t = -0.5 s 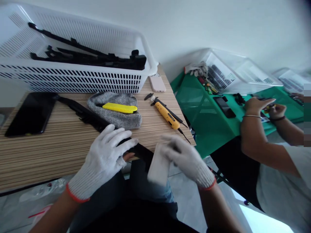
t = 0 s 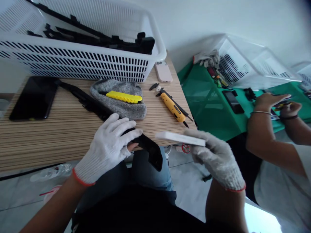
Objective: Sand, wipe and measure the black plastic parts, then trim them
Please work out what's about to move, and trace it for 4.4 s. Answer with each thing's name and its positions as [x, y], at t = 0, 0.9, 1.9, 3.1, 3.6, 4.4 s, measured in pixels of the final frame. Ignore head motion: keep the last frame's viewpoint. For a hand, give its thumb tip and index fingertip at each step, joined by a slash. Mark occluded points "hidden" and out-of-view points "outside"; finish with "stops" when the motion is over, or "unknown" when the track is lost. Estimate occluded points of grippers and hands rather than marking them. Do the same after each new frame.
white and grey sanding block: [180, 139] [163, 147] [179, 136] [144, 143] [146, 134] [147, 144]
long black plastic part: [114, 120] [113, 121] [112, 121] [115, 124] [118, 126] [118, 125]
left hand: [134, 139]/[140, 133] [136, 141]/[139, 133] [134, 140]/[140, 132] [129, 144]/[135, 131] stops
right hand: [184, 146]/[181, 140] [166, 136]/[158, 132] [194, 126]/[184, 123] [150, 130]/[147, 125] [150, 129]/[147, 116] [148, 132]/[147, 126]

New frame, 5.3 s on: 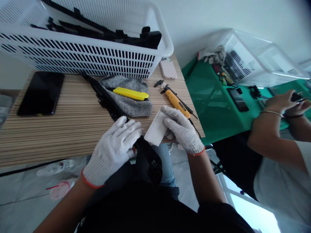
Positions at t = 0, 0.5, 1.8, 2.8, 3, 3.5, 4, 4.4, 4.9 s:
white and grey sanding block: [158, 127] [170, 136] [163, 119] [158, 133] [161, 136] [169, 147] [162, 151] [162, 154] [164, 155]
left hand: [135, 143]/[143, 131] [134, 142]/[143, 131] [132, 141]/[136, 117] [133, 139]/[141, 129] [132, 139]/[141, 129] [130, 139]/[143, 129] [133, 139]/[142, 129] stops
right hand: [163, 122]/[159, 110] [175, 140]/[169, 121] [166, 127]/[172, 136] [164, 129]/[170, 129] [166, 133]/[167, 118] [172, 140]/[160, 128] [154, 143]/[149, 133] [155, 144]/[150, 135] [153, 145]/[149, 137]

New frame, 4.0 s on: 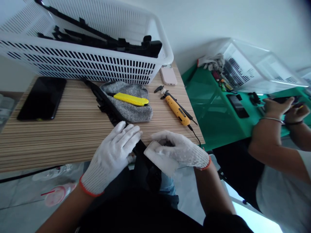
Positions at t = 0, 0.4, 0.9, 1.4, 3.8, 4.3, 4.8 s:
white and grey sanding block: [161, 159] [161, 161] [163, 163] [161, 161] [153, 157] [149, 154] [152, 147]
right hand: [153, 150]/[148, 139] [154, 151]/[150, 141] [152, 152]/[149, 143] [151, 153]/[146, 145] [158, 162]/[166, 166] [156, 156]/[161, 160] [164, 149]/[159, 148]

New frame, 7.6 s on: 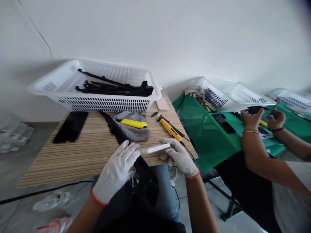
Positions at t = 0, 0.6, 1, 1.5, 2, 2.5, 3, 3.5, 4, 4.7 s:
white and grey sanding block: [158, 148] [144, 173] [151, 159] [156, 153] [142, 131] [138, 134] [135, 129] [137, 132] [131, 138] [126, 142]
left hand: [130, 162]/[141, 151] [128, 161]/[142, 151] [128, 161]/[141, 150] [127, 161]/[141, 149] [136, 166]/[147, 162] [137, 167]/[148, 162] stops
right hand: [164, 148]/[162, 141] [151, 155]/[146, 150] [156, 152]/[153, 147] [163, 150]/[159, 142] [146, 138]/[150, 143] [142, 138]/[146, 142] [141, 135]/[140, 135] [144, 133]/[144, 131] [140, 137]/[138, 134] [131, 144]/[132, 134]

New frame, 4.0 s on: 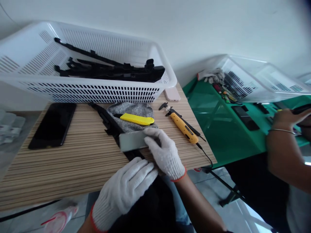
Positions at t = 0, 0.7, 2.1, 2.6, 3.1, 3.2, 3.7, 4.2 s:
white and grey sanding block: [135, 140] [127, 148] [130, 131] [126, 147] [122, 152] [132, 132] [128, 135] [128, 128]
left hand: [147, 181]/[158, 171] [147, 181]/[157, 171] [146, 180]/[157, 172] [145, 179]/[157, 171] [145, 180]/[157, 171] [145, 180]/[156, 172] [141, 178]/[155, 170] [140, 178]/[155, 170]
right hand: [147, 140]/[143, 135] [135, 151]/[135, 135] [146, 135]/[140, 132] [136, 138]/[136, 134] [132, 139]/[132, 134] [139, 133]/[139, 128] [137, 135]/[136, 124] [131, 119]/[137, 125]

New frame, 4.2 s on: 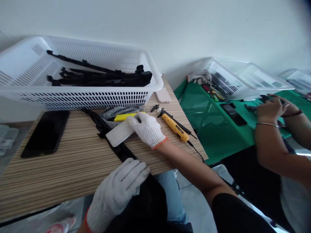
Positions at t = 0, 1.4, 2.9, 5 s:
white and grey sanding block: [121, 131] [106, 136] [115, 136] [110, 138]
right hand: [124, 123]/[130, 128] [120, 141]/[124, 134] [125, 131]/[116, 131] [120, 129]/[110, 126]

